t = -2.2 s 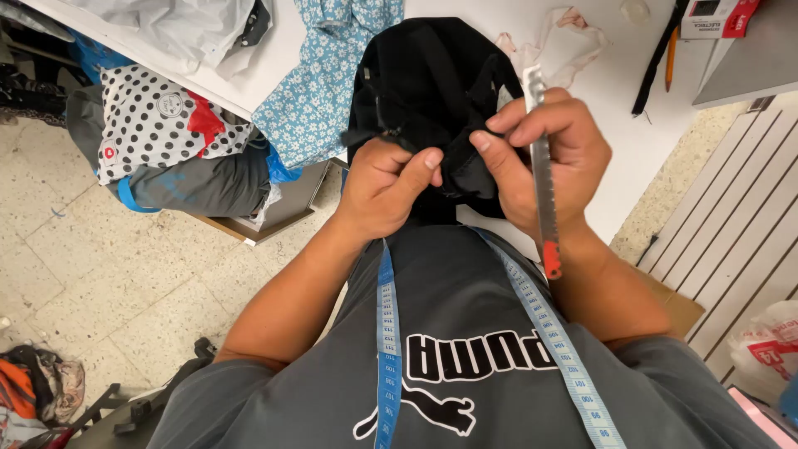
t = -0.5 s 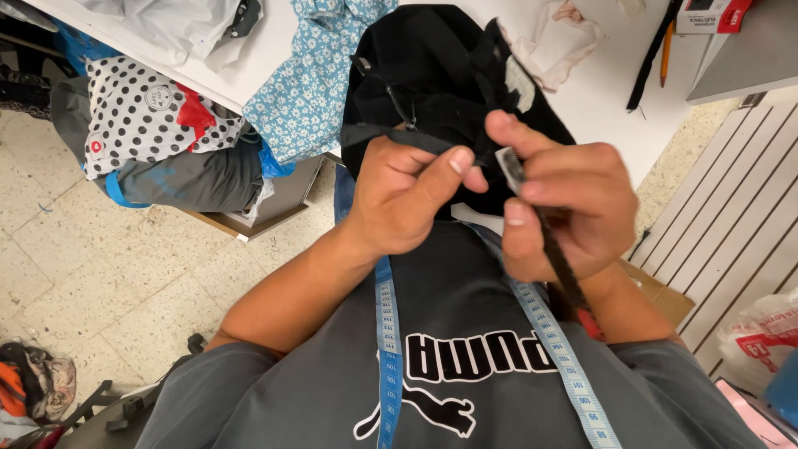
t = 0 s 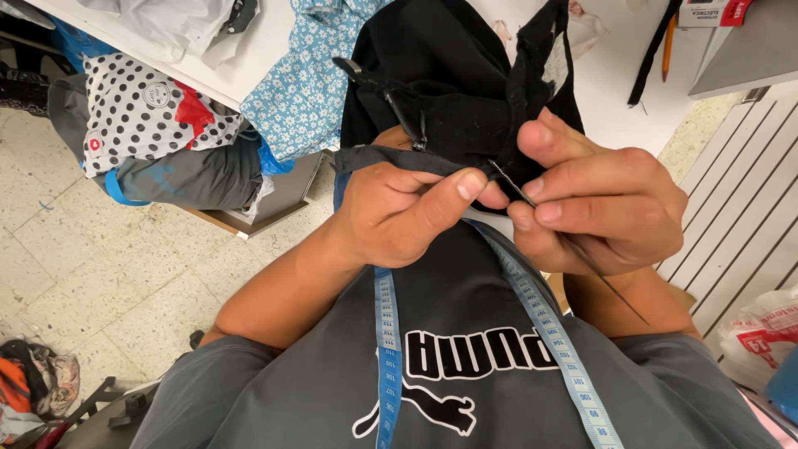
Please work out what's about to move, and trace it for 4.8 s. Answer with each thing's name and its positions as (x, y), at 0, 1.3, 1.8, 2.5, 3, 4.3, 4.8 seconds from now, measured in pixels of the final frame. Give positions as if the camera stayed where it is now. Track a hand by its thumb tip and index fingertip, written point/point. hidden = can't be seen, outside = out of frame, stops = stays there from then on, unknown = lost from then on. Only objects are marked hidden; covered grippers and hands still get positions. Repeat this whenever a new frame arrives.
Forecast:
black garment with zipper: (451, 100) (466, 99) (466, 100) (446, 95) (432, 88) (455, 91) (470, 95)
metal blade with red end: (567, 242) (583, 248) (577, 252) (547, 155) (520, 147) (550, 244) (627, 242)
left hand: (474, 178)/(500, 198) (476, 182)/(488, 212) (480, 182)/(490, 215) (463, 132)/(453, 163) (460, 123)/(457, 167) (475, 136)/(477, 180) (517, 158)/(511, 202)
right hand: (523, 211)/(547, 206) (550, 222)/(562, 223) (538, 221)/(546, 228) (490, 110)/(523, 125) (467, 114)/(501, 123) (524, 201)/(499, 167) (624, 218)/(647, 199)

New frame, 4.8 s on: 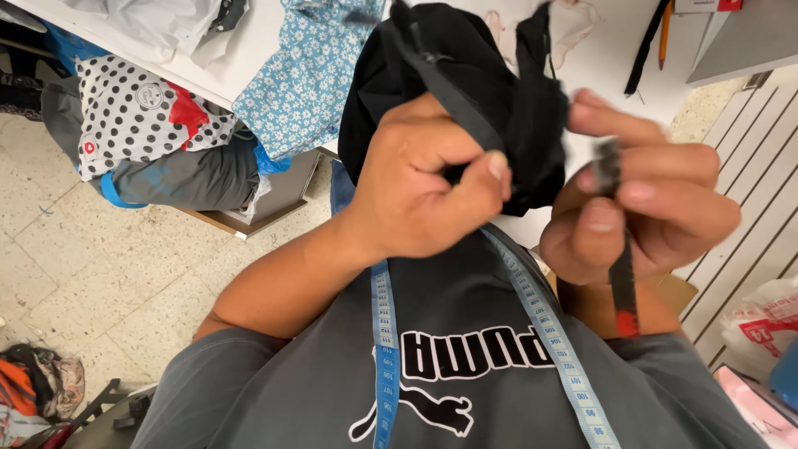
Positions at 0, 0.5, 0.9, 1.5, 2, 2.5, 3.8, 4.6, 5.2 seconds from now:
black garment with zipper: (455, 90) (445, 83) (455, 84) (460, 87) (457, 85) (461, 80) (432, 92) (429, 93) (452, 92)
metal blade with red end: (617, 237) (552, 241) (561, 243) (583, 239) (553, 223) (560, 229) (532, 181) (568, 197) (559, 252)
left hand: (504, 153)/(500, 198) (485, 131)/(493, 175) (502, 143)/(507, 186) (505, 149)/(494, 190) (506, 152)/(501, 186) (509, 149)/(483, 187) (468, 144)/(473, 187) (447, 126)/(460, 159) (491, 147)/(505, 182)
right hand: (614, 212)/(637, 192) (526, 197)/(519, 169) (530, 202)/(549, 196) (544, 195)/(574, 189) (524, 184)/(550, 187) (532, 192)/(543, 194) (477, 130)/(512, 146) (505, 144)/(527, 131) (529, 209)/(547, 201)

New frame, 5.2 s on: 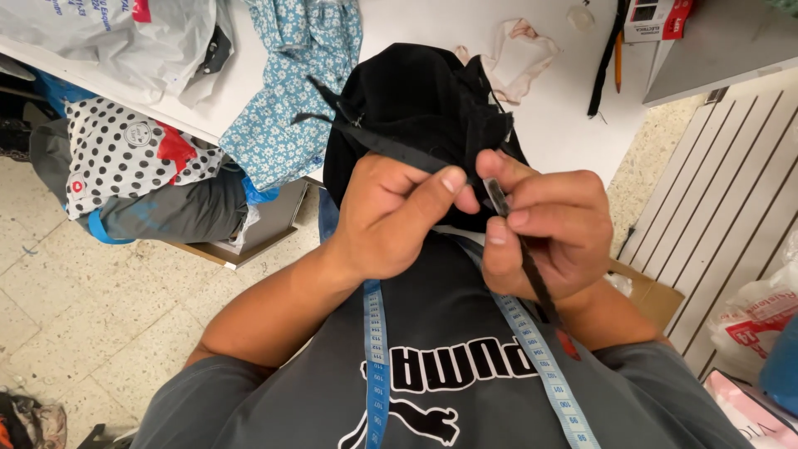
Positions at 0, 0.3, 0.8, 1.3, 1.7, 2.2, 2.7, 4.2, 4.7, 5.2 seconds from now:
black garment with zipper: (421, 125) (423, 124) (423, 124) (419, 119) (419, 118) (424, 121) (428, 123) (411, 134) (450, 115) (413, 125)
metal blade with red end: (529, 264) (539, 259) (537, 251) (541, 233) (529, 263) (516, 236) (533, 247) (511, 153) (541, 210) (465, 224)
left hand: (459, 172)/(476, 202) (462, 183)/(484, 212) (466, 182)/(484, 207) (451, 152)/(418, 190) (454, 144)/(419, 187) (455, 161)/(447, 195) (464, 171)/(453, 205) (419, 165)/(410, 135) (384, 65)/(413, 71) (404, 186)/(399, 185)
right hand: (498, 226)/(514, 218) (501, 224)/(526, 230) (497, 215)/(522, 225) (511, 196)/(515, 184) (490, 217)/(503, 202) (489, 195)/(508, 196) (504, 210)/(514, 214) (451, 114)/(484, 129) (480, 168)/(511, 166) (427, 217)/(432, 203)

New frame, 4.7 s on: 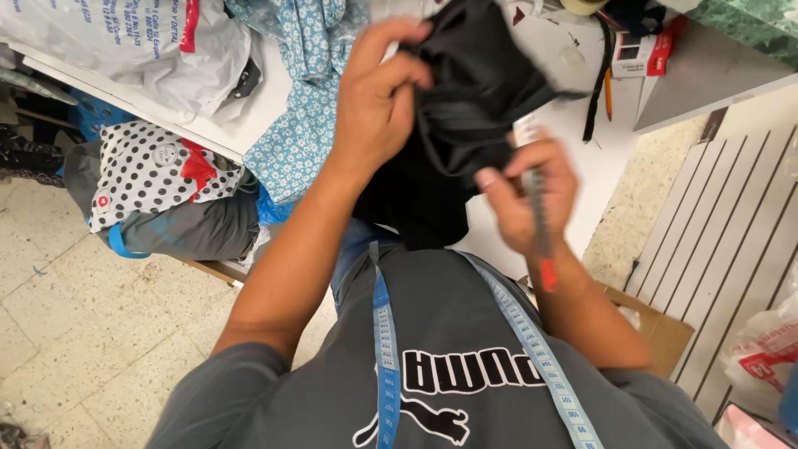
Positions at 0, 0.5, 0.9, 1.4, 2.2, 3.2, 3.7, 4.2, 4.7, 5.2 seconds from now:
black garment with zipper: (455, 125) (421, 143) (424, 138) (420, 133) (428, 134) (408, 121) (409, 117) (406, 122) (409, 121) (420, 125)
metal blade with red end: (539, 210) (470, 230) (467, 188) (471, 205) (570, 216) (507, 231) (523, 234) (534, 241) (518, 233) (555, 208)
left hand: (399, 82)/(424, 86) (412, 201)/(407, 202) (411, 137)/(411, 136) (430, 163)/(417, 167) (432, 167)/(441, 169) (434, 188)/(419, 197) (423, 210)/(415, 214) (415, 218)/(393, 214) (419, 218)/(398, 217) (422, 216)/(393, 205)
right hand: (483, 173)/(510, 170) (434, 223)/(438, 210) (431, 164)/(457, 160) (437, 169)/(454, 175) (530, 181)/(505, 161) (463, 205)/(482, 208) (476, 212)/(498, 213) (486, 220)/(503, 218) (464, 214)/(486, 209) (534, 192)/(509, 169)

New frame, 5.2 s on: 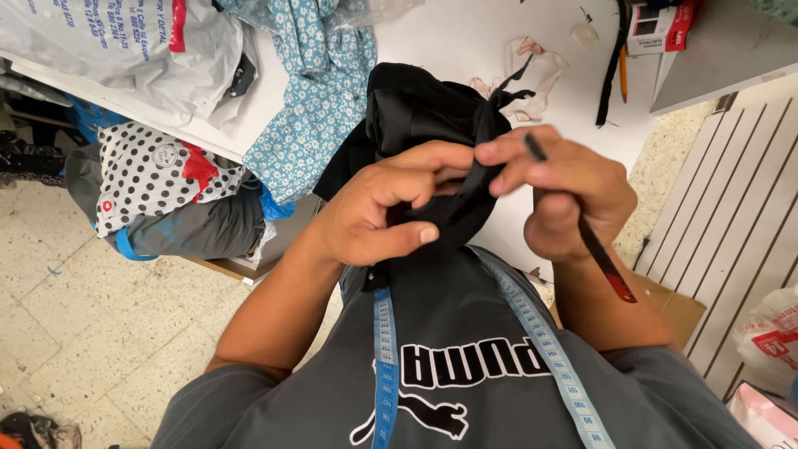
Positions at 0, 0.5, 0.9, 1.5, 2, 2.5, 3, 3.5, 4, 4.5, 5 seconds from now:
black garment with zipper: (430, 131) (413, 139) (415, 141) (425, 149) (440, 150) (421, 180) (396, 139) (404, 140) (402, 147) (407, 137) (413, 132)
metal blade with red end: (580, 220) (477, 198) (508, 198) (527, 207) (543, 204) (526, 178) (483, 177) (478, 199) (471, 201) (499, 197) (535, 244)
left hand: (435, 227)/(403, 216) (408, 226)/(411, 227) (435, 184)/(432, 169) (434, 219)/(428, 194) (398, 135)/(420, 140) (429, 129)/(436, 126) (449, 189)/(408, 153) (416, 176)/(406, 171) (408, 177)/(396, 178) (412, 177)/(389, 199) (433, 153)/(436, 172)
right hand: (557, 202)/(529, 177) (423, 186)/(447, 186) (439, 185)/(469, 183) (478, 184)/(499, 189) (480, 187)/(514, 185) (476, 156)/(494, 150) (428, 153)/(451, 158) (427, 173)/(447, 174) (423, 173)/(442, 178) (437, 175)/(463, 179) (487, 216)/(447, 196)

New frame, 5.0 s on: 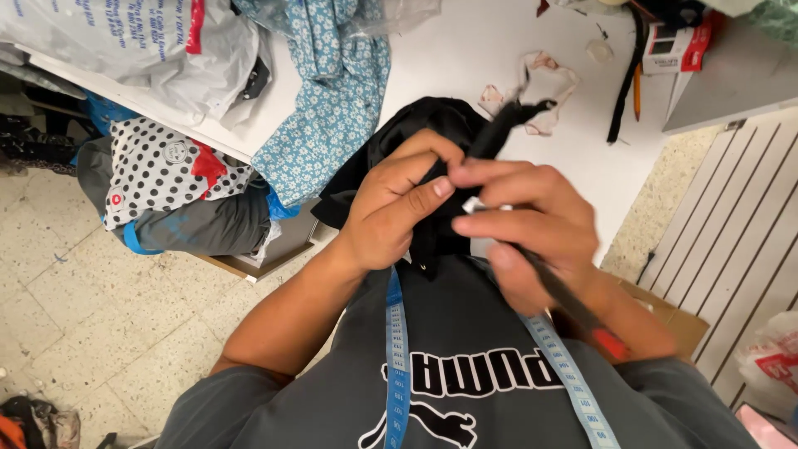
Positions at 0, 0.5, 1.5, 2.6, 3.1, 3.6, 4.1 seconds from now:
black garment with zipper: (430, 156) (420, 162) (439, 169) (453, 181) (458, 181) (455, 177) (443, 157)
metal blade with red end: (546, 277) (522, 265) (535, 266) (569, 286) (575, 295) (554, 279) (584, 212)
left hand: (448, 178)/(450, 194) (444, 215)/(457, 225) (444, 236)/(492, 220) (434, 278)/(455, 292) (426, 290)/(425, 301) (433, 276)/(431, 284) (469, 223)/(443, 228)
right hand: (500, 246)/(460, 221) (479, 239)/(503, 235) (496, 240)/(518, 241) (521, 256)/(546, 267) (530, 272)/(549, 274) (515, 249)/(535, 255) (515, 188)/(520, 174)

